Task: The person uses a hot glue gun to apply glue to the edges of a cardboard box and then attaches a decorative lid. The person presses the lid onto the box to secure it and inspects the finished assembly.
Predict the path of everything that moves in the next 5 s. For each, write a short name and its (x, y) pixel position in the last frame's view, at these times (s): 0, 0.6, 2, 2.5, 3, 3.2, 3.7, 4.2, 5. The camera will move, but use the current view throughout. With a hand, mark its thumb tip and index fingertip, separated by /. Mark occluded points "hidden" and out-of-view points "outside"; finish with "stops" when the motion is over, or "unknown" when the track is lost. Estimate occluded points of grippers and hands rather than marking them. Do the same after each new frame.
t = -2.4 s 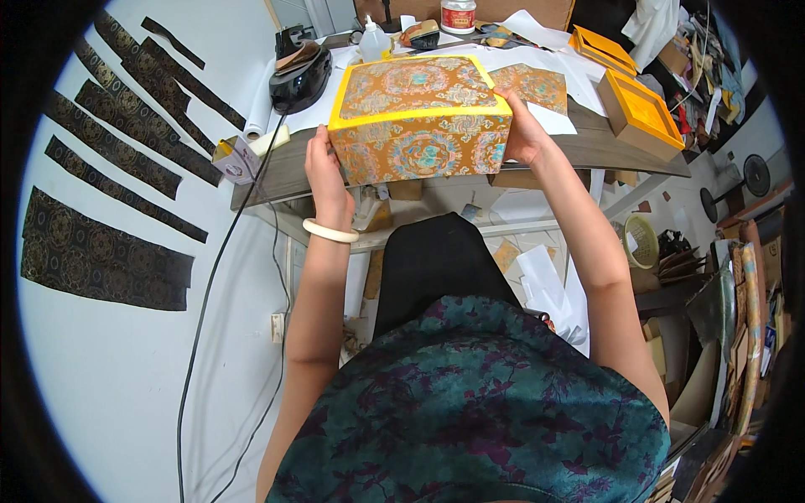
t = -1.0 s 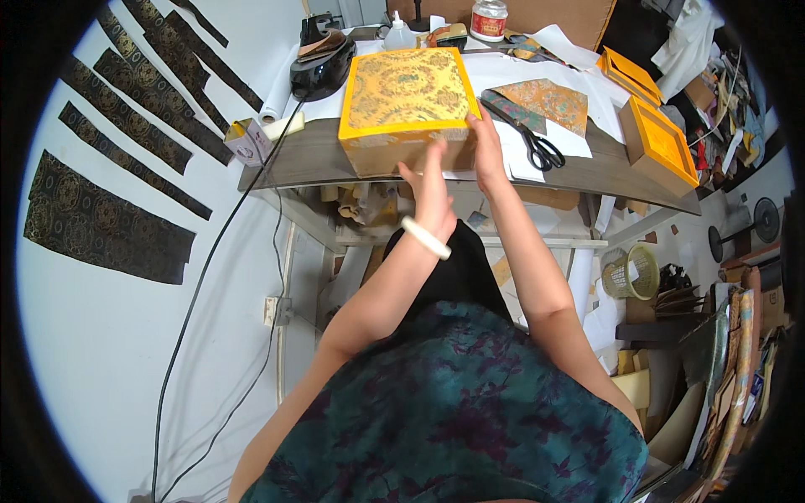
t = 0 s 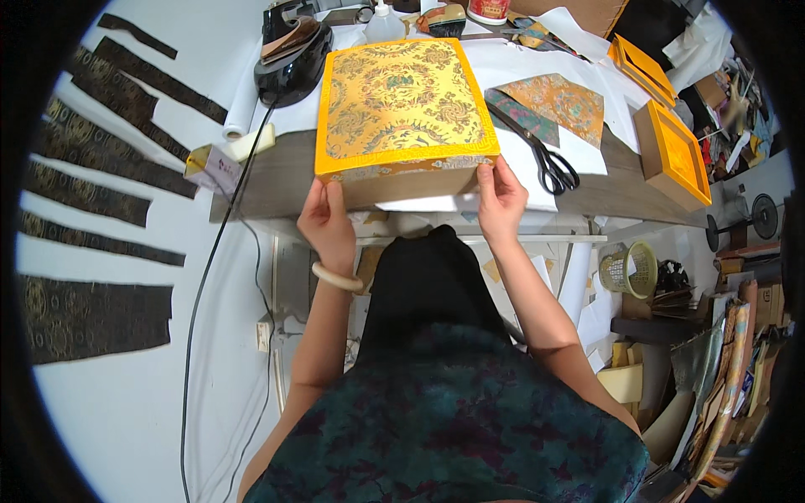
yellow brocade-covered cardboard box: (402, 122) outside outside hidden hidden hidden hidden hidden hidden
yellow patterned brocade fabric piece: (551, 107) (551, 107) (592, 7) outside (402, 65) (408, 58) (392, 64) (390, 76) (395, 90)
left hand: (330, 183)/(330, 170) (315, 40)/(318, 68) (331, 42)/(336, 47) (269, 40)/(305, 34) (236, 21)/(321, 25) (256, 20)/(319, 31) (273, 33)/(321, 33) (280, 53)/(314, 53) (285, 51)/(288, 49)
right hand: (479, 162)/(486, 142) (489, 11)/(499, 40) outside unknown

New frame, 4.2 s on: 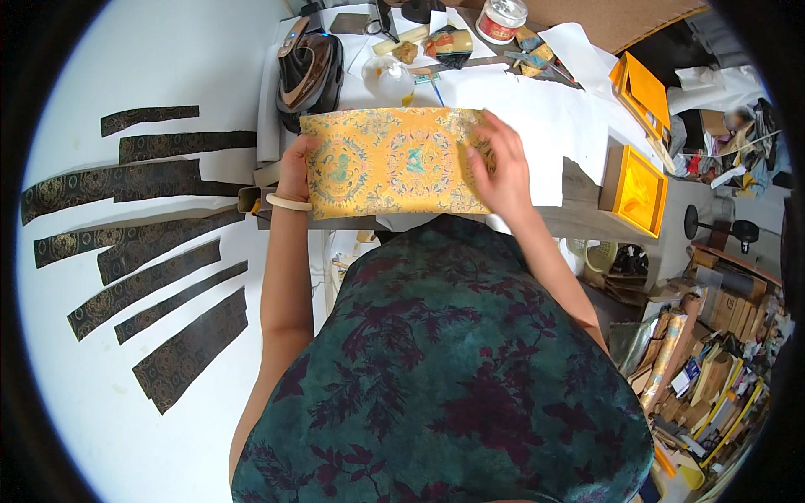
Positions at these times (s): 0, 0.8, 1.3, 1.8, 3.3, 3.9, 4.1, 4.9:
yellow brocade-covered cardboard box: hidden hidden hidden (433, 76) (420, 91) (412, 101) (411, 101) (423, 100)
yellow patterned brocade fabric piece: (405, 162) (408, 164) (417, 167) (421, 170) (424, 170) (422, 178) (424, 178) (425, 167)
left hand: (319, 137)/(342, 121) (323, 137)/(320, 118) (390, 147)/(381, 119) (377, 151)/(362, 134) (362, 157)/(357, 147) (364, 154)/(372, 163) (364, 150)/(368, 157) (360, 160)/(361, 146)
right hand: (466, 152)/(475, 128) (474, 118)/(478, 114) (480, 124)/(486, 119) (478, 138)/(490, 134) (478, 151)/(484, 144) (482, 149)/(486, 156) (481, 151)/(487, 158) (481, 156)/(481, 127)

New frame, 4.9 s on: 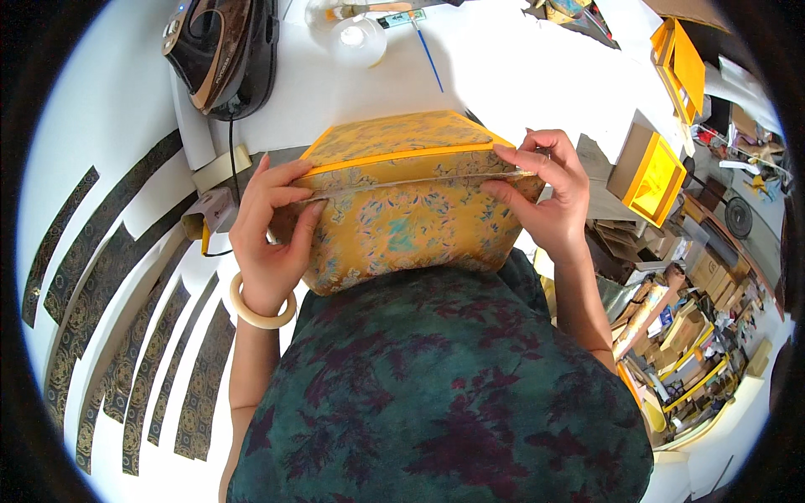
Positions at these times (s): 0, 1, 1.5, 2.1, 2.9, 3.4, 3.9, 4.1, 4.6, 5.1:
yellow brocade-covered cardboard box: (402, 157) (404, 153) (405, 155) (401, 156) (397, 148) (395, 155) (393, 150) (394, 150) (392, 138) (413, 141)
left hand: (310, 205)/(306, 195) (307, 205)/(303, 201) (305, 213)/(308, 207) (304, 213)/(307, 209) (316, 202)/(306, 193) (310, 209)/(305, 202) (312, 199)/(303, 190) (312, 196)/(302, 187) (308, 187)/(289, 158) (300, 196)/(336, 180)
right hand: (486, 186)/(493, 150) (499, 163)/(495, 151) (509, 170)/(495, 157) (506, 173)/(502, 158) (501, 174)/(507, 157) (500, 179)/(511, 171) (502, 177)/(514, 171) (503, 177)/(514, 169) (492, 164)/(507, 122) (488, 158)/(488, 141)

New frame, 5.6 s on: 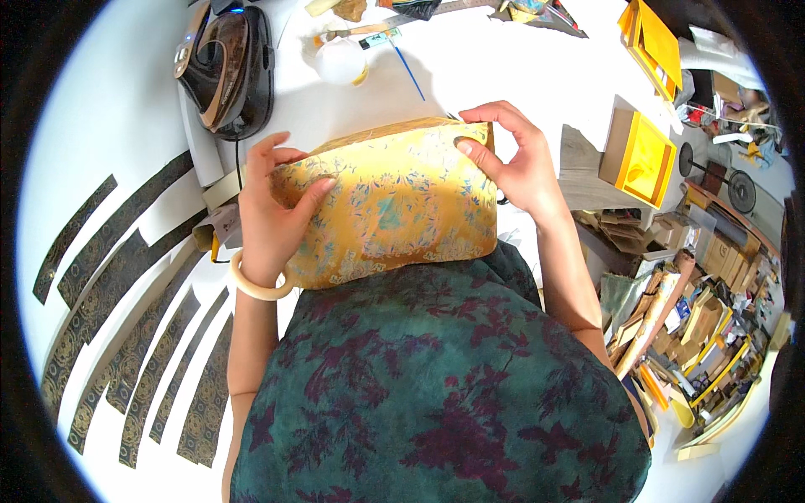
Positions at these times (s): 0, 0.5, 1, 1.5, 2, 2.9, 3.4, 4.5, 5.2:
yellow brocade-covered cardboard box: (390, 130) (390, 148) (385, 152) (387, 144) (390, 151) (390, 144) (394, 144) (394, 142) (392, 149)
left hand: (327, 179)/(301, 147) (304, 202)/(285, 191) (295, 210)/(284, 208) (307, 209)/(287, 199) (305, 210)/(288, 205) (308, 206)/(289, 200) (302, 211)/(288, 204) (307, 209)/(290, 204) (304, 209)/(286, 211)
right hand: (460, 145)/(464, 121) (471, 161)/(478, 165) (474, 162)/(478, 160) (466, 161)/(474, 145) (467, 180)/(471, 175) (475, 159)/(487, 141) (474, 163)/(488, 147) (467, 163)/(477, 135) (474, 163)/(487, 161)

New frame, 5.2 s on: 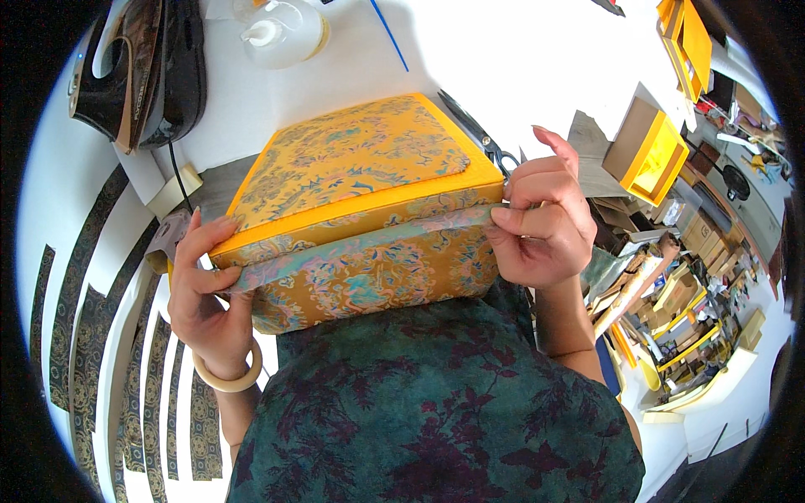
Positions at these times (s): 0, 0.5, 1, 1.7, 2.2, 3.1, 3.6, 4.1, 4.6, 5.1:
right hand: (480, 207)/(501, 220) (483, 206)/(506, 216) (479, 211)/(503, 215) (471, 206)/(504, 185) (486, 220)/(491, 216) (465, 236)/(479, 228) (465, 233)/(485, 228) (466, 237)/(483, 232) (460, 243)/(484, 239) (466, 245)/(473, 244)

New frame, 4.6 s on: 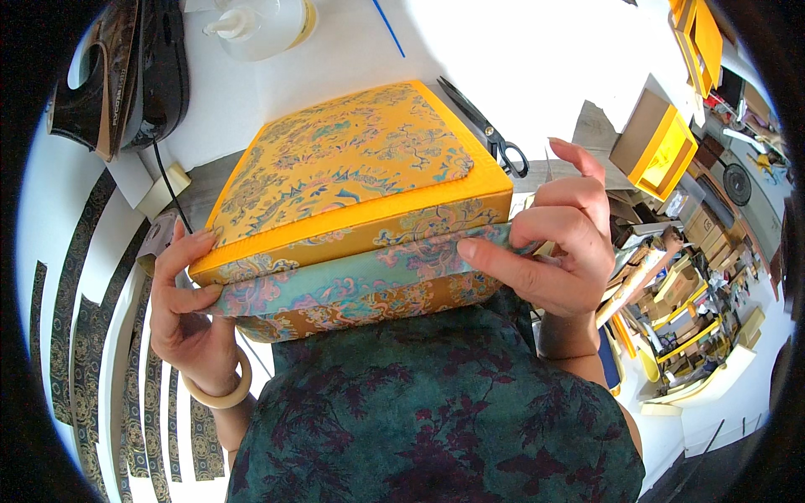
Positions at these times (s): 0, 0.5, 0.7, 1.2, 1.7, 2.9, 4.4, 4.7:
yellow brocade-covered cardboard box: (355, 195) (356, 197) (357, 197) (356, 196) (354, 194) (340, 175) (247, 203) (245, 202)
yellow patterned brocade fabric piece: (365, 292) (366, 291) (364, 290) (363, 289) (361, 286) (352, 283) (294, 297) (292, 294)
left hand: (240, 287)/(212, 297) (239, 284)/(211, 296) (238, 281)/(211, 296) (238, 282)/(210, 298) (240, 283)/(211, 296) (243, 264)/(211, 237) (259, 261)/(222, 233) (259, 261)/(224, 234)
right hand: (460, 252)/(487, 251) (467, 255)/(474, 257) (470, 256)/(476, 264) (474, 247)/(480, 259) (474, 240)/(473, 242) (468, 211)/(470, 192) (310, 259)/(270, 220) (300, 247)/(266, 209)

